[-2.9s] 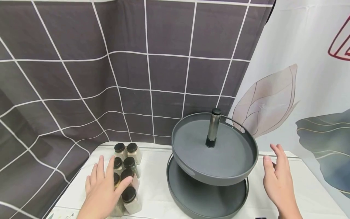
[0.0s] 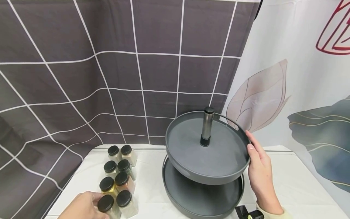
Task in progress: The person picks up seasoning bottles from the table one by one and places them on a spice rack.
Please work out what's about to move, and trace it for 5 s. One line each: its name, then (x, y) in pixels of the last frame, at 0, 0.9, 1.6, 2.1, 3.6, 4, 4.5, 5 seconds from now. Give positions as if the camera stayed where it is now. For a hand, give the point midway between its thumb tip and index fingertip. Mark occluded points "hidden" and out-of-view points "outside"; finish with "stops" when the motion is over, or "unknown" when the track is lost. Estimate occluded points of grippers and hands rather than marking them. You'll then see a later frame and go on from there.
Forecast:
black-lidded jar of brown seasoning: (109, 207) (102, 204) (93, 197) (93, 183) (140, 118) (159, 116) (171, 118) (176, 124)
left hand: (111, 212) (101, 204) (94, 196) (93, 184) (140, 116) (160, 114) (173, 116) (179, 122)

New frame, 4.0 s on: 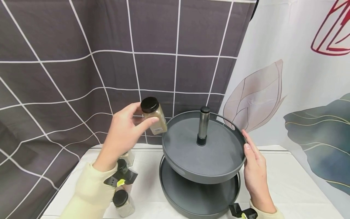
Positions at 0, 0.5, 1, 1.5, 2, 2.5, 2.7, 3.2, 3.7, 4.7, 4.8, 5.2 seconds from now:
black-lidded jar of brown seasoning: (154, 116) (167, 118) (172, 124) (174, 126) (174, 126) stops
left hand: (156, 114) (170, 116) (175, 121) (175, 123) (176, 122) (173, 120) (167, 118) (149, 118) (130, 127) (116, 162) (115, 166) (113, 177)

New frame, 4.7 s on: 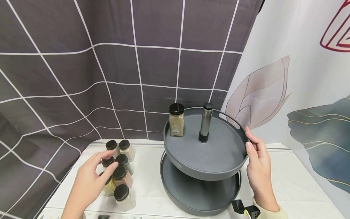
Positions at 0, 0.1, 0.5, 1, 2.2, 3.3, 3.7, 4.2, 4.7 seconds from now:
left hand: (117, 158) (116, 161) (114, 172) (115, 184) (121, 200) stops

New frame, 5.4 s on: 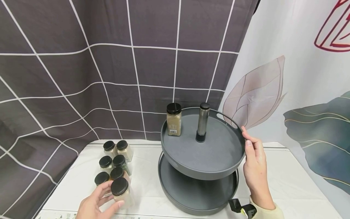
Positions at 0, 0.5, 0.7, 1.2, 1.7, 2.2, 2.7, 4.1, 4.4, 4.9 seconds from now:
black-lidded jar of off-white seasoning: (122, 193) (121, 180) (120, 174) (124, 158) (130, 145) (136, 131) (152, 124) (173, 129) stops
left hand: (122, 194) (118, 181) (117, 174) (121, 158) (127, 145) (135, 131) (149, 123) (173, 127) stops

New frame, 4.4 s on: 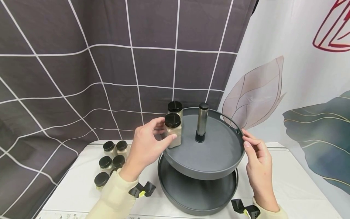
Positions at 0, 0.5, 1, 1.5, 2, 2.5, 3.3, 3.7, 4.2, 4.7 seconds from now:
left hand: (173, 128) (173, 128) (172, 128) (155, 128) (133, 136) (117, 143) (101, 157) (97, 162) (98, 170) (101, 175)

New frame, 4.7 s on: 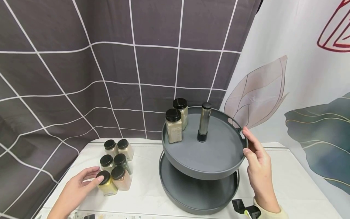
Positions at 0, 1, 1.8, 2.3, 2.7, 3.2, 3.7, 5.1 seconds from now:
black-lidded jar of yellow seasoning: (107, 183) (106, 184) (106, 184) (105, 184) (101, 182) (98, 178) (98, 173) (130, 145)
left hand: (102, 173) (106, 181) (108, 183) (106, 183) (102, 182) (99, 178) (98, 171) (124, 140)

